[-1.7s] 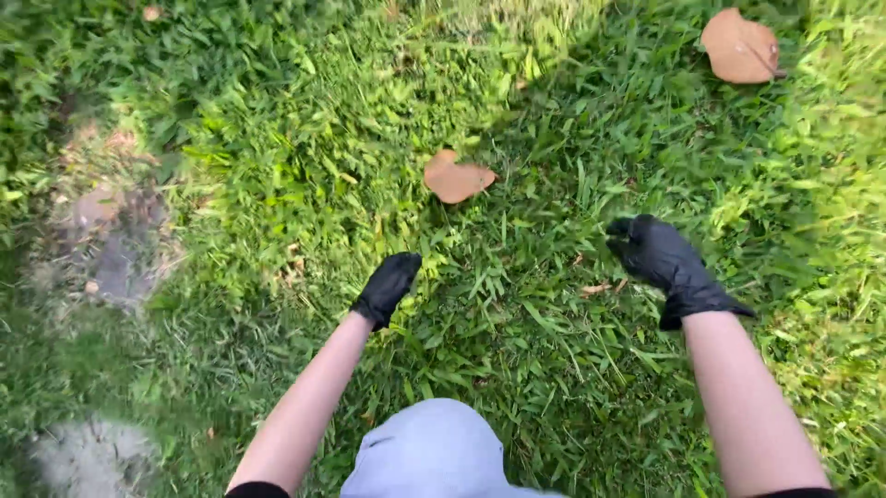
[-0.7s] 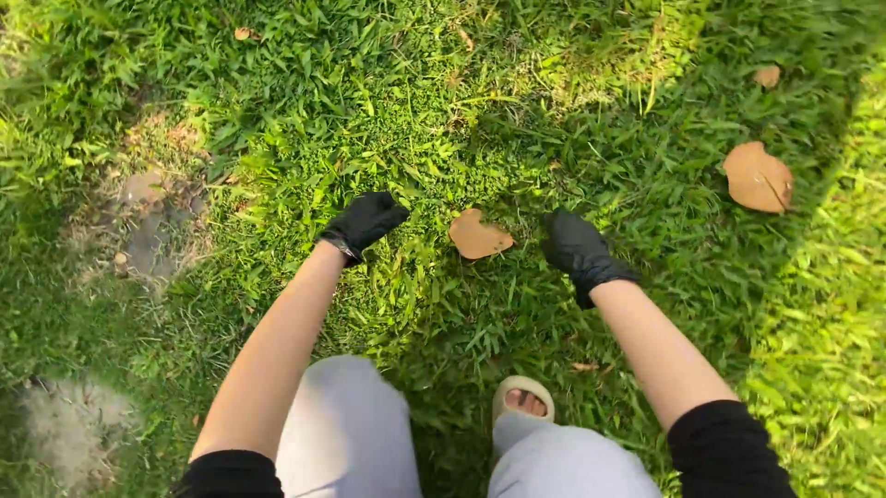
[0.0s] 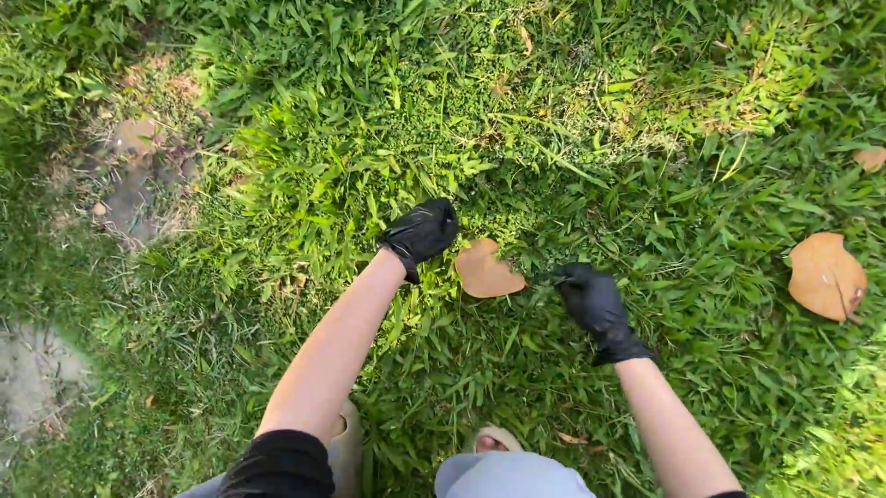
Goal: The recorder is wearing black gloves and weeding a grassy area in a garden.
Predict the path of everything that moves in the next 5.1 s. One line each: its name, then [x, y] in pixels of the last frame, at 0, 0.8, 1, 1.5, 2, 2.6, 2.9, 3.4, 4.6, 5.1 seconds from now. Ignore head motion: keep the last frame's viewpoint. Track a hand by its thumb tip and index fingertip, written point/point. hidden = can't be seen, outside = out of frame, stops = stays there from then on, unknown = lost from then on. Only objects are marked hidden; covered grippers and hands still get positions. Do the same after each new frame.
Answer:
small orange-brown leaf: [486, 271] [486, 271] [486, 271] [486, 271] [486, 271] [451, 249] [586, 227] [764, 270] [235, 214] [222, 193]
large tan leaf with stem: [826, 277] [826, 277] [826, 277] [826, 277] [826, 277] [826, 277] [826, 277] [826, 277] [221, 161] [211, 137]
left hand: [453, 229]/[450, 222] [432, 214]/[434, 206] [430, 207]/[434, 202] [438, 193]/[436, 186] [458, 245]/[461, 237] [441, 186]/[441, 182] [459, 191]/[458, 186] [479, 202]/[480, 201] [195, 184]/[190, 187] [404, 233]/[421, 223]
right hand: [560, 282]/[557, 271] [491, 224]/[493, 209] [493, 223]/[489, 206] [564, 240]/[561, 224] [468, 192]/[451, 171] [472, 280]/[461, 238] [610, 245]/[617, 236] [781, 284]/[783, 277] [310, 226]/[310, 201] [497, 279]/[506, 250]

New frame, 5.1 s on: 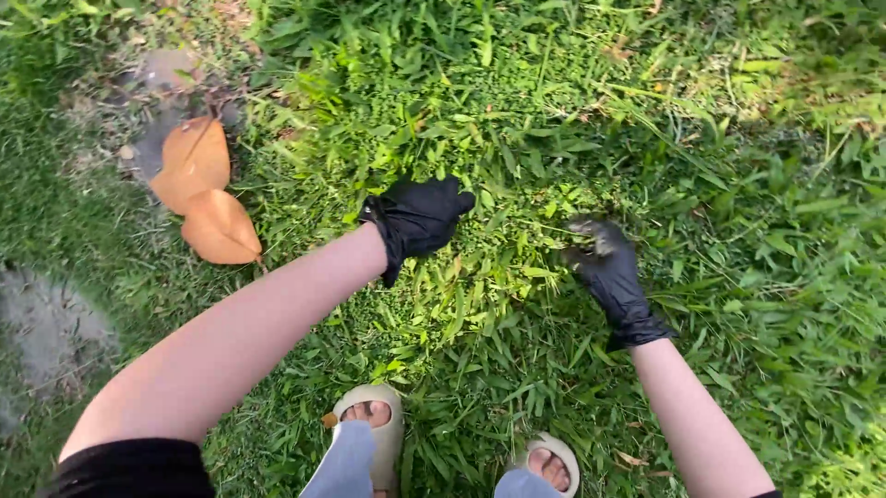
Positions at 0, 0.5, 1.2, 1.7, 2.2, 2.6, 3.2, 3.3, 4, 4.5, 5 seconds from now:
left hand: [453, 215]/[471, 201] [500, 244]/[472, 224] [478, 227]/[467, 225] [501, 290]/[491, 278] [542, 183]/[558, 156] [495, 218]/[490, 223] [501, 217]/[483, 219] [501, 218]/[481, 227] [464, 267]/[461, 258] [549, 227]/[527, 193] [535, 224]/[524, 223]
right hand: [564, 254]/[572, 219] [557, 266]/[544, 251] [585, 208]/[599, 182] [592, 243]/[585, 230] [730, 247]/[744, 217] [590, 227]/[596, 224] [708, 269]/[713, 264] [665, 234]/[697, 208] [575, 238]/[570, 228] [698, 274]/[718, 224] [644, 214]/[653, 203]

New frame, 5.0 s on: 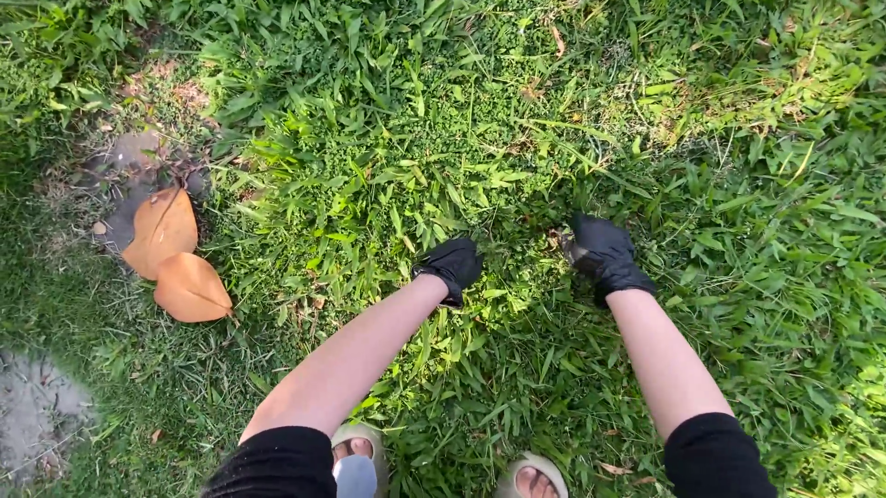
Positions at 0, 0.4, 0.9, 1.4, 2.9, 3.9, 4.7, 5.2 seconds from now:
left hand: [478, 260]/[469, 261] [464, 292]/[451, 294] [452, 208]/[445, 183] [473, 251]/[470, 251] [438, 313]/[433, 308] [384, 177]/[365, 150] [403, 152]/[402, 148] [408, 174]/[398, 167]
right hand: [571, 235]/[578, 224] [574, 243]/[583, 246] [581, 266]/[594, 263] [531, 174]/[539, 160] [594, 234]/[597, 219] [423, 191]/[413, 172] [502, 230]/[497, 217] [495, 246]/[496, 233]

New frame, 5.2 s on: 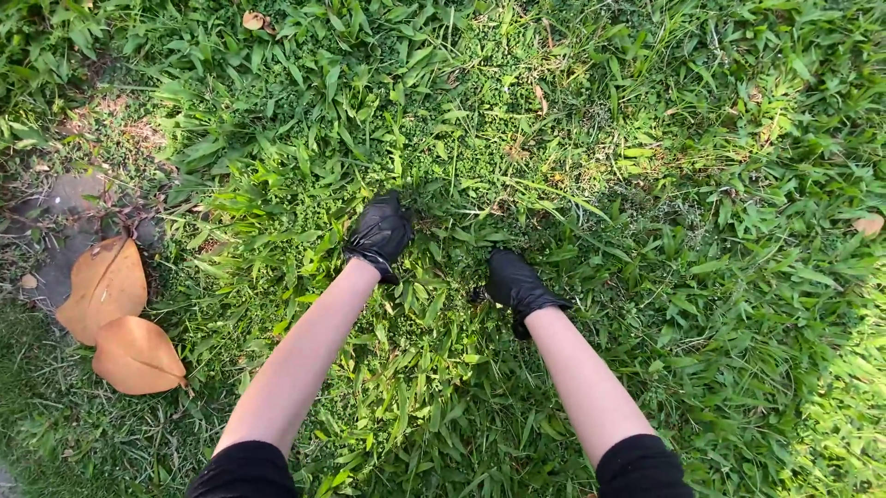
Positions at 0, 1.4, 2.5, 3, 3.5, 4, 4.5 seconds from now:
left hand: [409, 211]/[399, 203] [470, 289]/[468, 282] [438, 238]/[437, 240] [438, 248]/[440, 242] [438, 255]/[442, 242] [424, 237]/[414, 226] [387, 339]/[337, 298]
right hand: [493, 284]/[493, 271] [492, 281]/[494, 266] [540, 282]/[526, 265] [473, 278]/[483, 235] [550, 322]/[549, 319] [555, 291]/[563, 218] [566, 339]/[575, 333]

